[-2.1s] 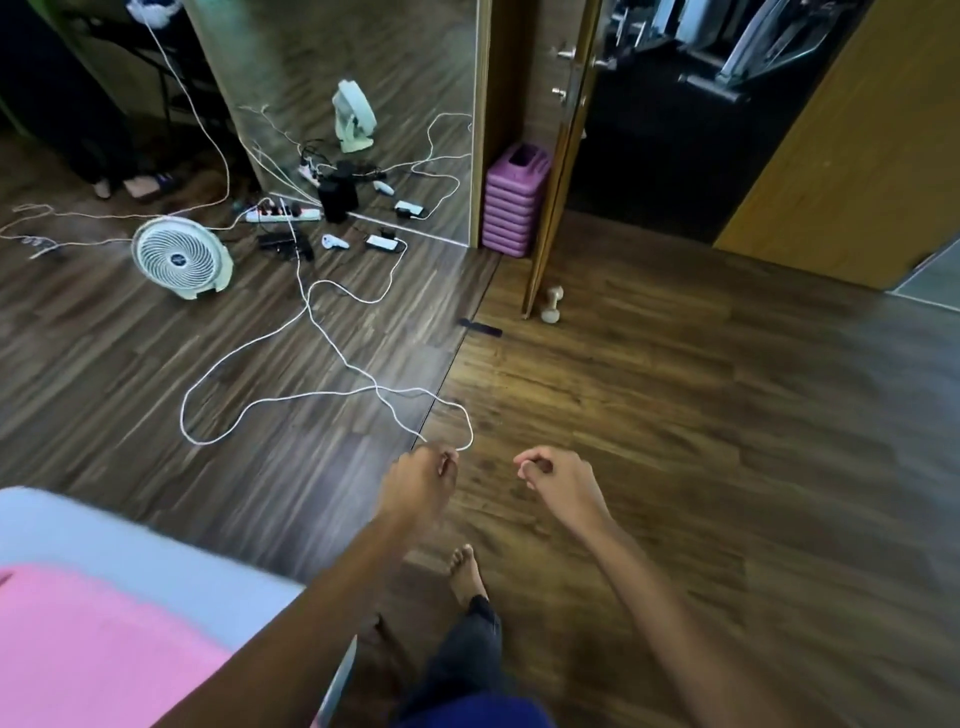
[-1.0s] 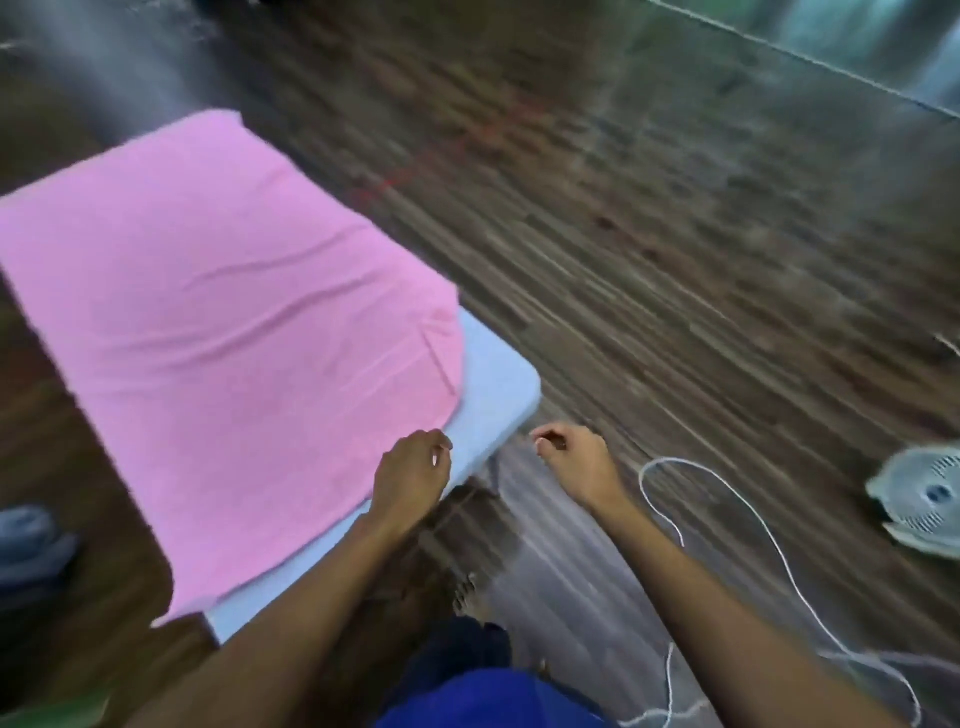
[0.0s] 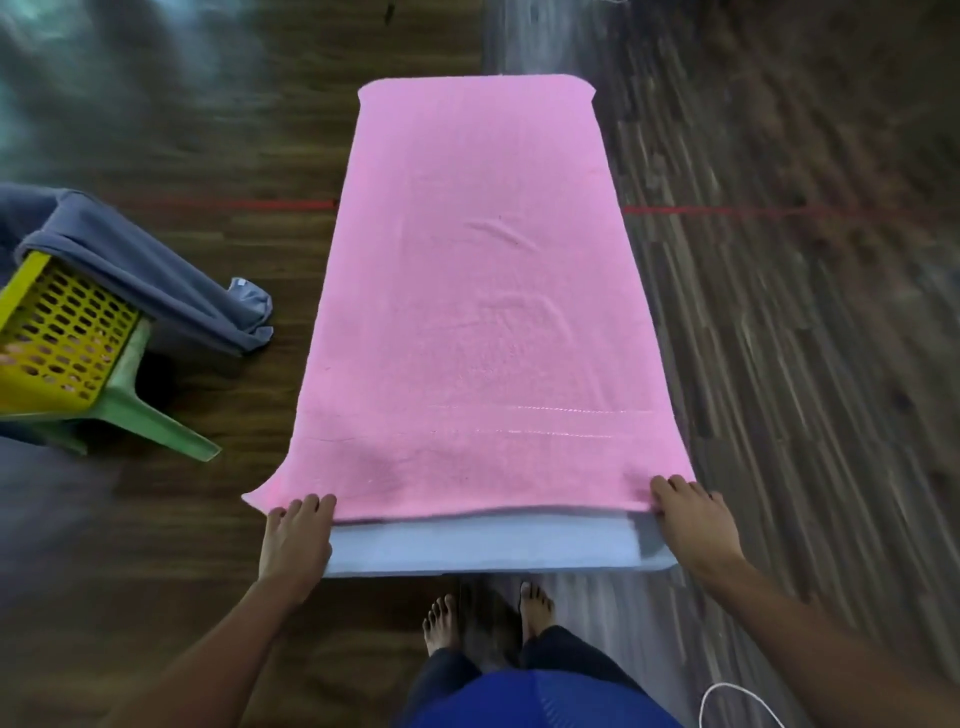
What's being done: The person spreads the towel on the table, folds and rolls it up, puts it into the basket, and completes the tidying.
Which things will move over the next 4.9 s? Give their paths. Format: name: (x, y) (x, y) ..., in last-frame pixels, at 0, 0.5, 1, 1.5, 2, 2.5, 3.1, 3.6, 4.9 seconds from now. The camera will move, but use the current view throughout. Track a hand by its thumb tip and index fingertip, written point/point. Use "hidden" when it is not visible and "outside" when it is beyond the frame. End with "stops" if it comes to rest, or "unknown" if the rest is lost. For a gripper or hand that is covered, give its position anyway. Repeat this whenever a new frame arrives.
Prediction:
pink towel: (477, 293) (481, 303) (482, 303) (483, 301) (481, 295) (478, 297) (479, 309) (481, 318) (482, 305)
left hand: (315, 542)/(325, 515) (294, 535)/(308, 526) (311, 524)/(316, 515) (322, 534)/(325, 510) (316, 538)/(324, 516) (314, 529)/(323, 512) (305, 544)/(313, 523) (318, 538)/(321, 522) (331, 493)/(334, 484)
right hand: (677, 533)/(667, 514) (685, 527)/(681, 519) (665, 512)/(666, 484) (670, 504)/(677, 490) (664, 537)/(654, 504) (658, 514)/(652, 501) (659, 524)/(660, 516) (650, 532)/(643, 518) (638, 500)/(636, 489)

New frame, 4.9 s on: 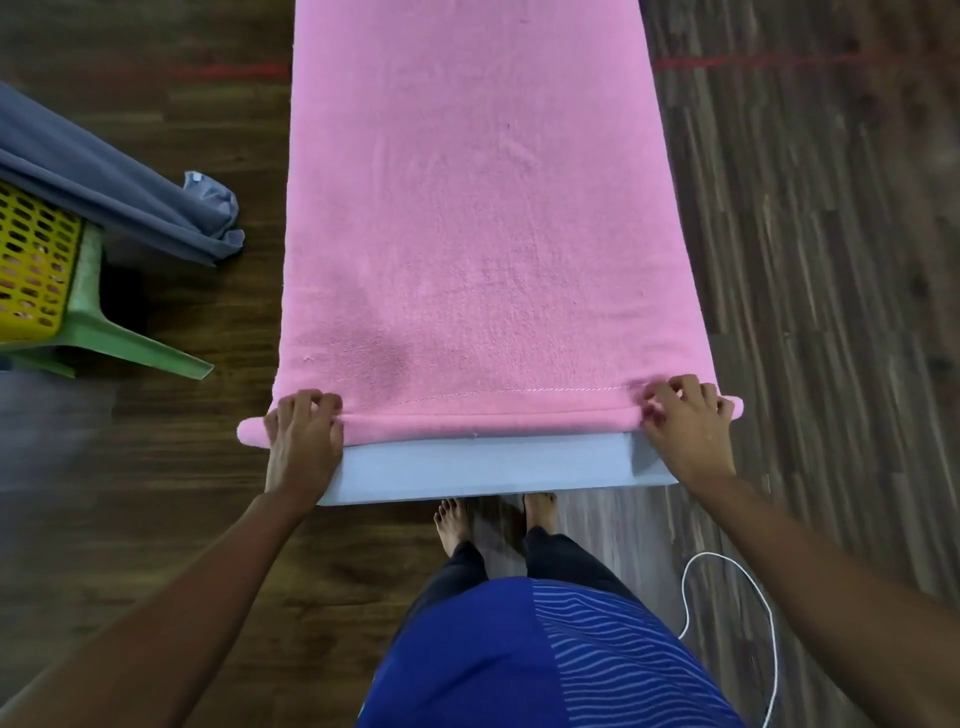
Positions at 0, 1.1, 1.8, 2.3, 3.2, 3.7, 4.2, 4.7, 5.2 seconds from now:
pink towel: (483, 203) (484, 191) (477, 168) (476, 162) (477, 149) (473, 156) (476, 164) (479, 161) (474, 171)
left hand: (329, 425)/(332, 415) (335, 422)/(343, 403) (345, 409)/(351, 391) (350, 392)/(353, 384) (356, 411)/(358, 387) (352, 405)/(356, 380) (343, 382)/(349, 378) (354, 408)/(356, 388) (357, 415)/(363, 382)
right hand: (656, 417)/(654, 405) (638, 401)/(632, 389) (634, 390)/(625, 376) (639, 399)/(629, 375) (627, 398)/(619, 376) (636, 404)/(626, 378) (628, 378)/(630, 369) (631, 387)/(623, 370) (625, 412)/(620, 373)

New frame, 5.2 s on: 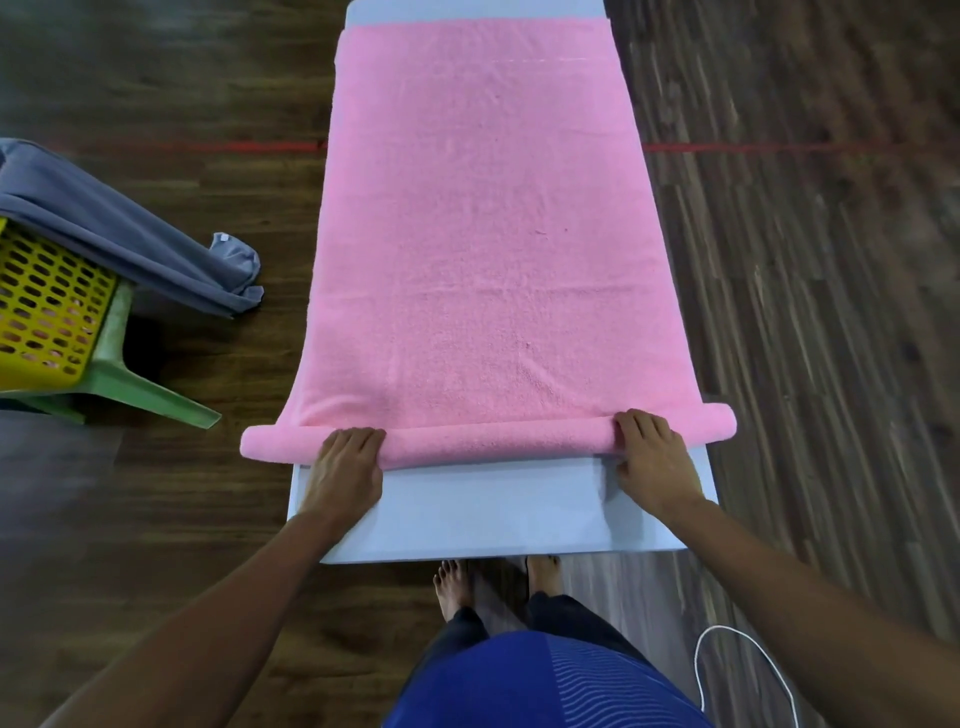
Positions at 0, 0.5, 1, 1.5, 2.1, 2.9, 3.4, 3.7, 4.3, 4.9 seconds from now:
pink towel: (487, 248) (487, 253) (487, 260) (486, 264) (485, 266) (486, 279) (488, 290) (487, 306) (487, 312) (487, 321)
left hand: (368, 471)/(375, 438) (357, 443)/(363, 423) (366, 438)/(366, 440) (365, 466)/(369, 435) (357, 461)/(364, 417) (366, 454)/(368, 427) (366, 455)/(368, 419) (374, 441)/(372, 435) (373, 469)/(376, 431) (371, 452)/(373, 421)
right hand: (629, 473)/(623, 435) (638, 432)/(631, 416) (621, 436)/(618, 427) (632, 448)/(624, 422) (628, 450)/(619, 413) (627, 443)/(619, 416) (619, 442)/(612, 407) (614, 445)/(609, 426) (630, 463)/(622, 422) (618, 454)/(616, 414)

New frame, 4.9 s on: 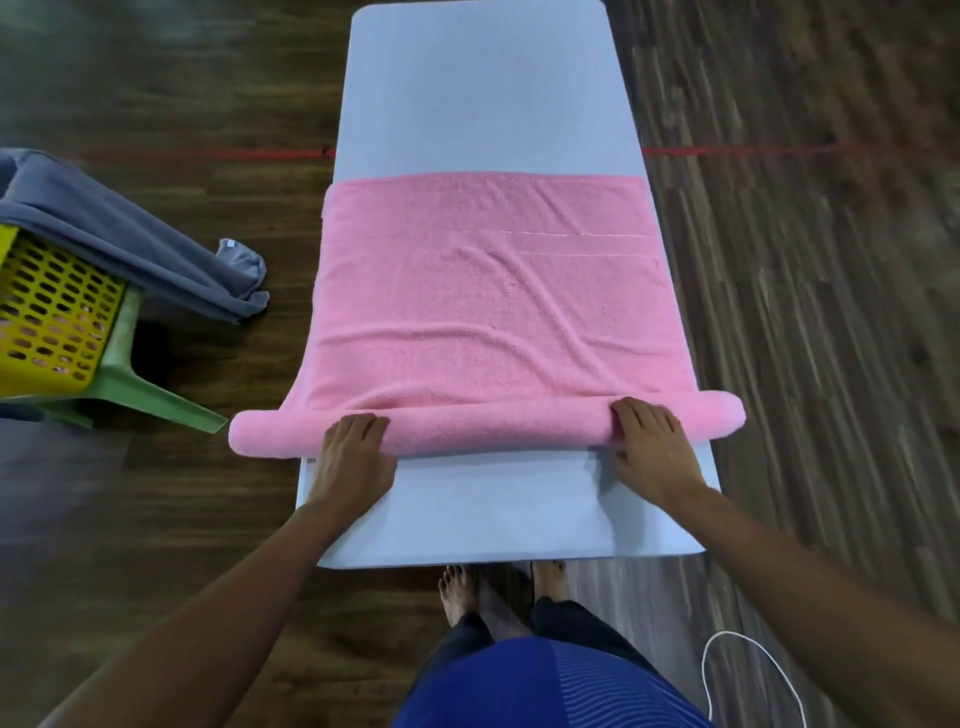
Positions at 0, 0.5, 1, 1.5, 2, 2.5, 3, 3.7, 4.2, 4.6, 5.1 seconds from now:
pink towel: (492, 327) (492, 356) (492, 352) (492, 361) (490, 378) (493, 394) (493, 401) (493, 407) (491, 405) (487, 386) (508, 331)
left hand: (378, 458)/(379, 426) (379, 434)/(377, 426) (375, 466)/(377, 433) (384, 455)/(379, 416) (375, 421)/(368, 407) (396, 449)/(393, 436) (391, 473)/(390, 433) (396, 453)/(393, 423) (388, 455)/(384, 409) (388, 404)/(368, 374) (436, 397)/(403, 379)
right hand: (624, 459)/(621, 419) (624, 429)/(624, 421) (624, 458)/(621, 427) (614, 446)/(611, 413) (621, 418)/(615, 397) (609, 447)/(604, 422) (630, 478)/(620, 431) (620, 453)/(611, 412) (600, 445)/(598, 386) (598, 396)/(607, 354) (578, 375)/(599, 364)

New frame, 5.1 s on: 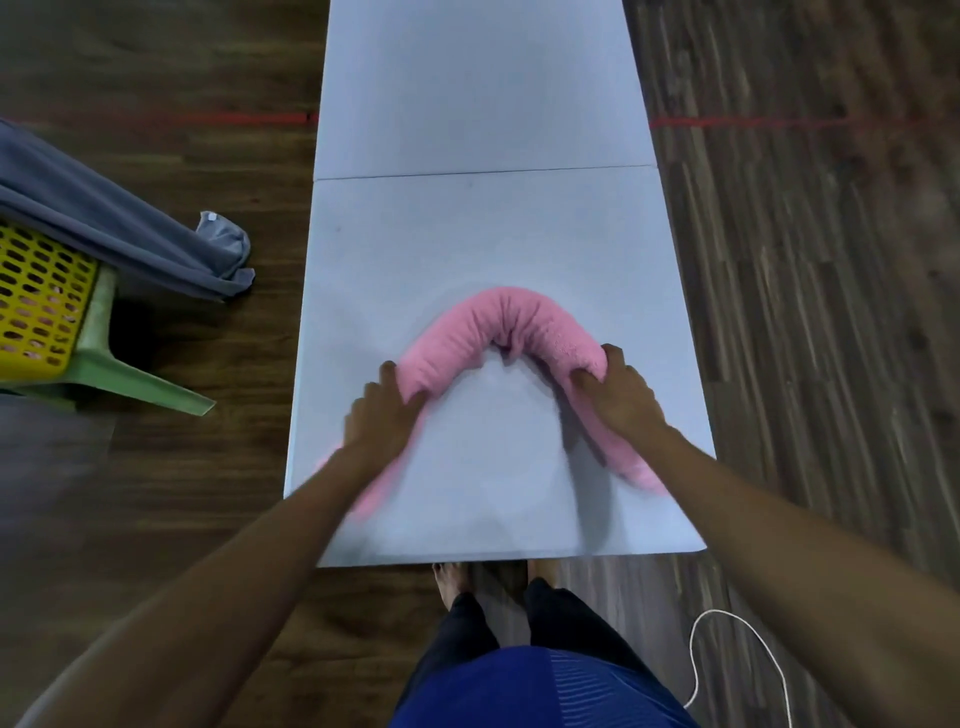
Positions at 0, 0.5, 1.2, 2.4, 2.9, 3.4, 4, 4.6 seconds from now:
pink towel: (504, 321) (517, 397) (516, 394) (159, 494) outside outside outside outside
left hand: (428, 391)/(393, 372) (499, 418)/(474, 407) (497, 402)/(469, 397) outside outside outside outside outside
right hand: (578, 369)/(600, 357) (532, 391)/(559, 390) (517, 395)/(564, 398) (90, 517)/(139, 430) outside outside outside outside

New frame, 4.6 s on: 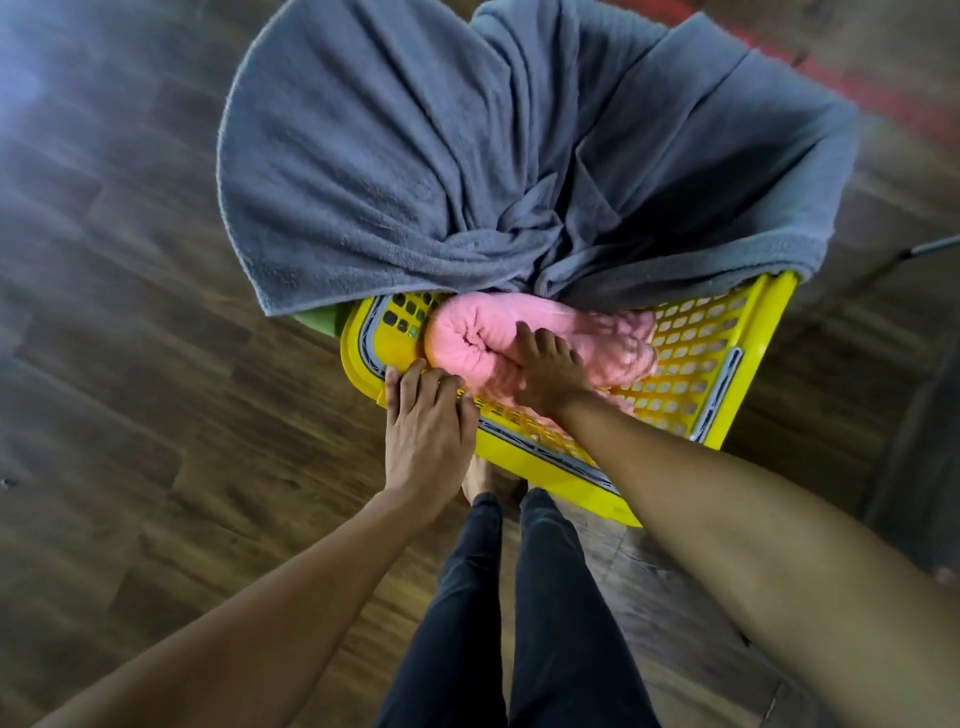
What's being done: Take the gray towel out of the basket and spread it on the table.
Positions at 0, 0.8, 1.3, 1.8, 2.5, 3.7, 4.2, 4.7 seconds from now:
pink towel: (528, 350) (556, 338) stops
gray towel: (533, 173) (533, 173) (511, 155) (513, 150) (574, 137) (680, 96) (665, 74) (673, 67)
left hand: (463, 397)/(456, 388) (662, 370)/(662, 368) (787, 257)/(776, 228) (810, 246)/(805, 240) (908, 159)/(911, 175) outside outside outside
right hand: (514, 385)/(524, 326) (786, 374)/(771, 354) (823, 252)/(795, 230) (816, 244)/(805, 240) outside outside outside outside

